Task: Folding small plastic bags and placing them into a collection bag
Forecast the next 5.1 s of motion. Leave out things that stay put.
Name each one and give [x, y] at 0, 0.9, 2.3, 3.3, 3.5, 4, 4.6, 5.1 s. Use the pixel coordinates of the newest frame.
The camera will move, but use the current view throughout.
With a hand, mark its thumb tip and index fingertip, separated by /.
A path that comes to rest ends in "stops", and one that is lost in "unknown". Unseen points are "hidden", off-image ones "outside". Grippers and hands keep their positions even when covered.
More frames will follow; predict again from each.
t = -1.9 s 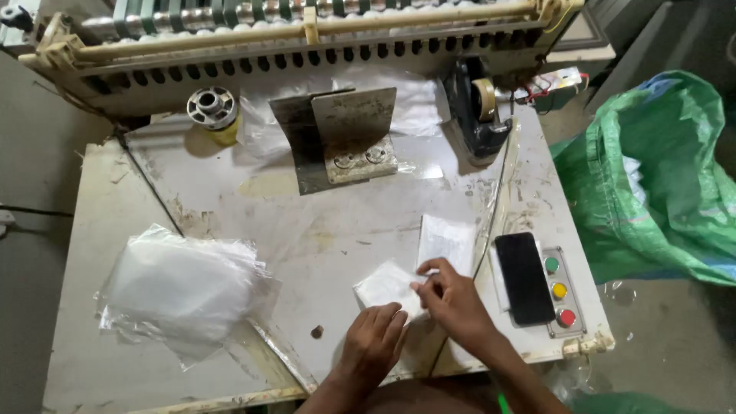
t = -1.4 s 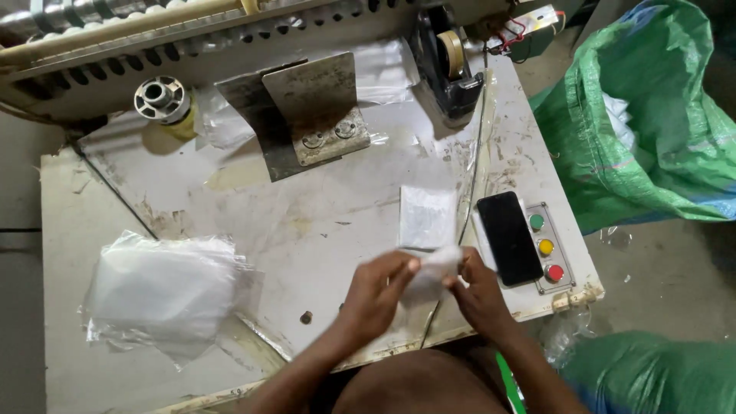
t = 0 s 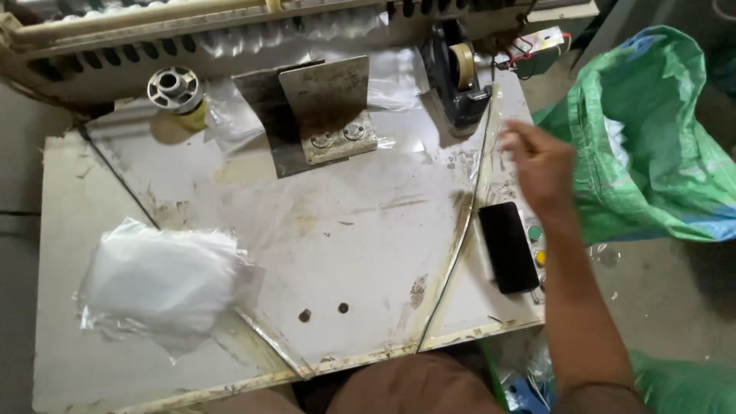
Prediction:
bundle of clear plastic bags: [389, 78] [380, 85] [427, 100] [357, 305] [340, 304] [334, 301] [283, 278] [331, 283]
bundle of clear plastic bags: hidden hidden hidden hidden hidden hidden [402, 216] [413, 226]
right hand: [512, 142]/[512, 121] [403, 101]/[406, 104] [443, 118]/[444, 116] [401, 284]/[358, 245] [372, 296]/[361, 265] [382, 287]/[384, 284] [411, 190]/[435, 183] [346, 276]/[357, 273]

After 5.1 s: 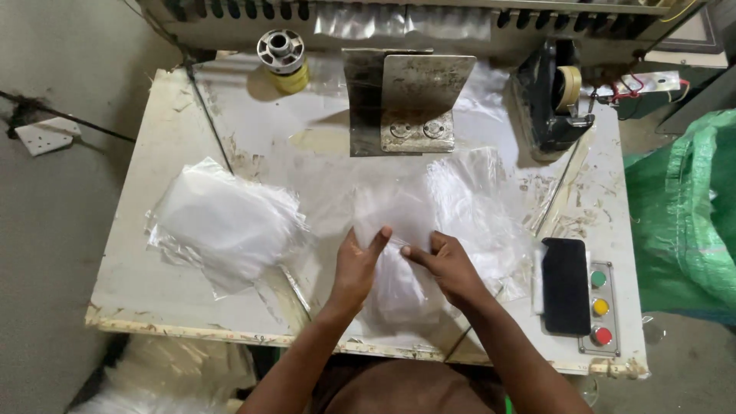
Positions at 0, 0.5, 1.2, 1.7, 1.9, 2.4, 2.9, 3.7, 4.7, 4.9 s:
bundle of clear plastic bags: [399, 247] [414, 344] [393, 367] [431, 285] [395, 288] [429, 279] [340, 299] [386, 285] stops
single clear plastic bag: hidden hidden hidden hidden hidden [244, 238] [286, 266] [336, 235] hidden hidden
left hand: [397, 227]/[390, 229] [383, 347]/[385, 352] [344, 368]/[363, 348] [384, 294]/[367, 257] [378, 281]/[378, 257] [291, 261]/[278, 256] [313, 275]/[322, 271] [385, 257]/[389, 251] [386, 294]/[373, 253] [383, 293]/[371, 252]
right hand: [399, 250]/[409, 251] [423, 364]/[418, 362] [412, 359]/[379, 356] [424, 304]/[423, 295] [410, 309]/[415, 283] [420, 283]/[419, 270] [347, 298]/[342, 280] [389, 263]/[381, 254] [391, 299]/[389, 258] [379, 312]/[377, 263]

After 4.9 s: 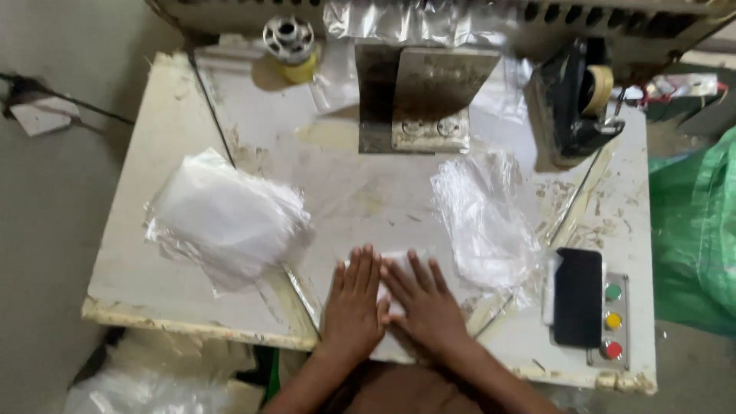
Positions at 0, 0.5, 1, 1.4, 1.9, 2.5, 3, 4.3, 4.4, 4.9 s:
bundle of clear plastic bags: [389, 293] [397, 300] [417, 333] [416, 337] [411, 252] [415, 267] [433, 268] [475, 255] stops
bundle of clear plastic bags: [488, 223] [488, 223] [488, 223] [488, 223] [488, 223] [488, 223] [488, 223] [483, 200] [479, 237] [408, 347]
left hand: [389, 301]/[379, 259] [395, 303]/[375, 261] [399, 311]/[400, 307] [406, 313]/[402, 307] [385, 271]/[404, 248] [405, 288]/[419, 277] [446, 309]/[444, 304] [475, 258]/[458, 224] [436, 286]/[431, 267] [367, 385]/[386, 390]
right hand: [384, 320]/[384, 270] [409, 297]/[408, 266] [425, 310]/[411, 313] [419, 310]/[412, 315] [552, 181]/[556, 154] [627, 102]/[605, 117] [456, 285]/[460, 280] [495, 237]/[498, 224] [486, 291]/[481, 275] [446, 362]/[435, 351]

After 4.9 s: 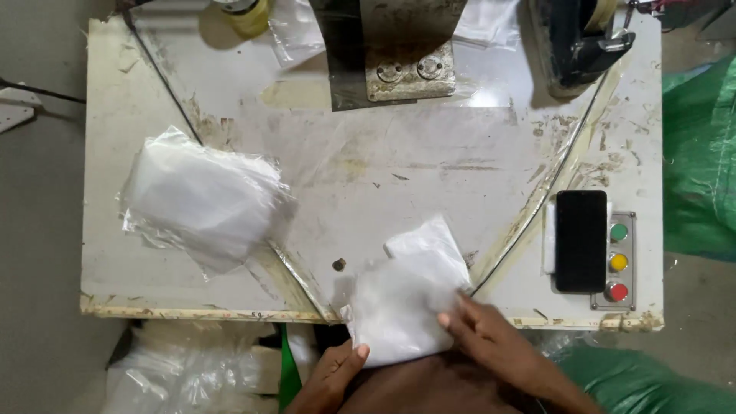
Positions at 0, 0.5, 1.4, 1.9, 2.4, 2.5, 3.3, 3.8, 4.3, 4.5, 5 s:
bundle of clear plastic bags: [403, 308] [397, 348] [381, 258] [418, 194] [378, 250] [414, 208] [366, 235] [382, 244] [377, 245] [390, 237] [396, 264]
single clear plastic bag: hidden hidden hidden [214, 212] [310, 248] [340, 232] hidden hidden hidden hidden hidden
left hand: [365, 348]/[385, 350] [373, 364]/[368, 319] [354, 273]/[341, 236] [244, 233]/[247, 230] [331, 276]/[339, 257] [327, 262]/[340, 252] [421, 291]/[432, 275] [400, 263]/[373, 218] [387, 261]/[371, 221] [377, 248]/[366, 211] [390, 262]/[382, 237]
right hand: [439, 322]/[429, 311] [416, 326]/[388, 329] [393, 276]/[391, 239] [417, 218]/[421, 194] [393, 268]/[378, 240] [419, 258]/[411, 220] [411, 257]/[411, 247] [410, 225]/[409, 234] [382, 281]/[379, 231] [395, 247]/[403, 198] [403, 254]/[397, 228]

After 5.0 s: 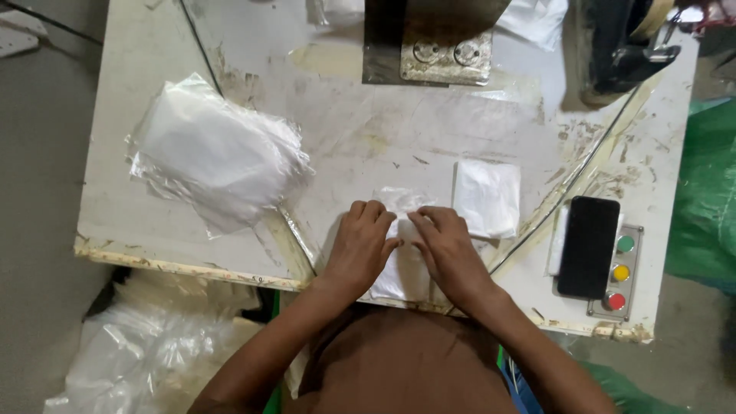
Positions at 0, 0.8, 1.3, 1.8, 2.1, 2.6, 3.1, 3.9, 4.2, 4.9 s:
bundle of clear plastic bags: [403, 251] [412, 273] [400, 205] [417, 215] [434, 221] [466, 251] [479, 230] hidden hidden hidden
bundle of clear plastic bags: [534, 21] [534, 21] [534, 21] [534, 21] [534, 21] [534, 21] [534, 21] [534, 21] [534, 21] outside
left hand: [397, 248]/[393, 222] [404, 256]/[409, 228] [375, 228]/[407, 214] [401, 241]/[423, 228] [421, 251]/[443, 242] [473, 269]/[485, 262] [475, 214]/[476, 169] [451, 176]/[452, 151] [450, 178]/[451, 152] [443, 171]/[450, 155]
right hand: [412, 242]/[410, 215] [424, 252]/[415, 243] [703, 28]/[690, 39] [668, 40]/[640, 58] [549, 145]/[540, 138] [474, 266]/[490, 258] [474, 240]/[510, 213] outside [569, 108]/[587, 84] outside

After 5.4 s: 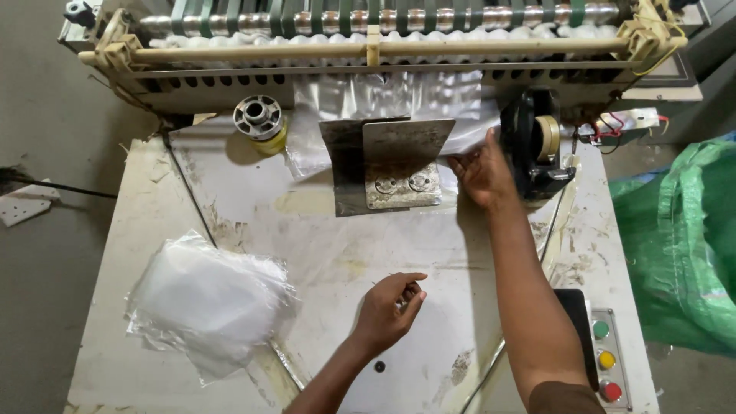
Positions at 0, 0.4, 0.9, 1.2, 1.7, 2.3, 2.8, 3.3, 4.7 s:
bundle of clear plastic bags: [466, 129] [467, 128] [470, 134] [465, 136] [465, 137] [477, 132] [512, 198] [474, 311] [336, 309]
left hand: [421, 297]/[425, 282] [420, 302]/[424, 287] [420, 306]/[423, 293] [420, 304]/[423, 293] [420, 298]/[424, 288] [418, 298]/[421, 292] [494, 299]/[469, 263] [477, 333]/[470, 313] [301, 321]/[304, 310]
right hand: [492, 131]/[465, 139] [494, 134]/[464, 136] [497, 140]/[467, 136] [498, 140]/[463, 138] [497, 126]/[458, 124] [476, 130]/[479, 130] [532, 227]/[532, 222] outside/[559, 355] [457, 283]/[472, 278]

